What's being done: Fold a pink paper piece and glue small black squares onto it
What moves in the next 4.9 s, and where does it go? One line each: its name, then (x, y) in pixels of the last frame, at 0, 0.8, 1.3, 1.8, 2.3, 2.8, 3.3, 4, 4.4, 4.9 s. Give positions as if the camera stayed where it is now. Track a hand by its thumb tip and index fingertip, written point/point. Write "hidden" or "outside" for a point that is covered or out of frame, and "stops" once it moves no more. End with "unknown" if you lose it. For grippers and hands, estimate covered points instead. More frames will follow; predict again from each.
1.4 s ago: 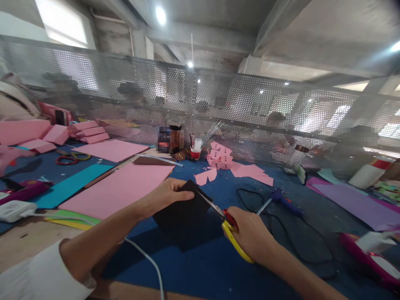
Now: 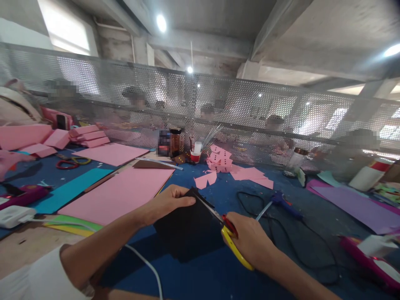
yellow and red handled scissors: (224, 224) (224, 226) (223, 226) (224, 227) (228, 219) (229, 212) (227, 212) (226, 212) (226, 213) (230, 207)
black paper sheet: (182, 218) (184, 222) (184, 222) (184, 224) (176, 212) (135, 183) stops
thin black paper strip: hidden hidden hidden hidden hidden (196, 217) (196, 217) (201, 211) (200, 212) (208, 206)
left hand: (198, 201)/(202, 207) (200, 204)/(205, 208) (200, 205)/(202, 212) (200, 206)/(203, 212) (193, 196)/(197, 198) (171, 187)/(171, 185) (182, 217)/(185, 215) (184, 216)/(189, 215) (184, 215)/(187, 217) (195, 209)/(198, 210)
right hand: (228, 229)/(231, 231) (227, 231)/(230, 233) (228, 233)/(230, 235) (229, 233)/(231, 235) (229, 225)/(235, 231) (230, 217)/(237, 224) (229, 219)/(237, 225) (229, 220)/(234, 226) (229, 220)/(234, 226) (224, 214)/(227, 220)

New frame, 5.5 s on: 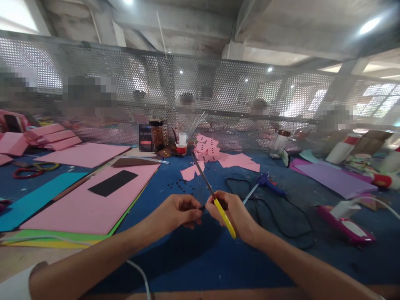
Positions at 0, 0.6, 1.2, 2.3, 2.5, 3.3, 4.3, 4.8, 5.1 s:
yellow and red handled scissors: (215, 199) (212, 206) stops
thin black paper strip: (202, 208) (168, 198) (164, 200) (162, 201) (162, 202) (163, 202) stops
left hand: (202, 212)/(201, 211) (183, 187)/(183, 187) (182, 187)/(184, 188) stops
right hand: (208, 204)/(209, 208) (214, 210)/(218, 208) (213, 211)/(218, 211) (215, 211)/(218, 210) (216, 212)/(218, 210) (216, 212)/(218, 211) (219, 213)/(221, 215) (216, 212)/(217, 210) (217, 214)/(218, 213)

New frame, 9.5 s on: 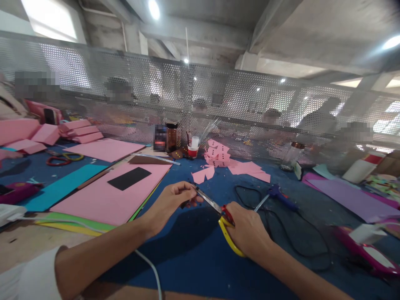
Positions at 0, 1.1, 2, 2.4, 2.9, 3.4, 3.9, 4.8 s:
thin black paper strip: (189, 198) (191, 197) (193, 193) (193, 192) stops

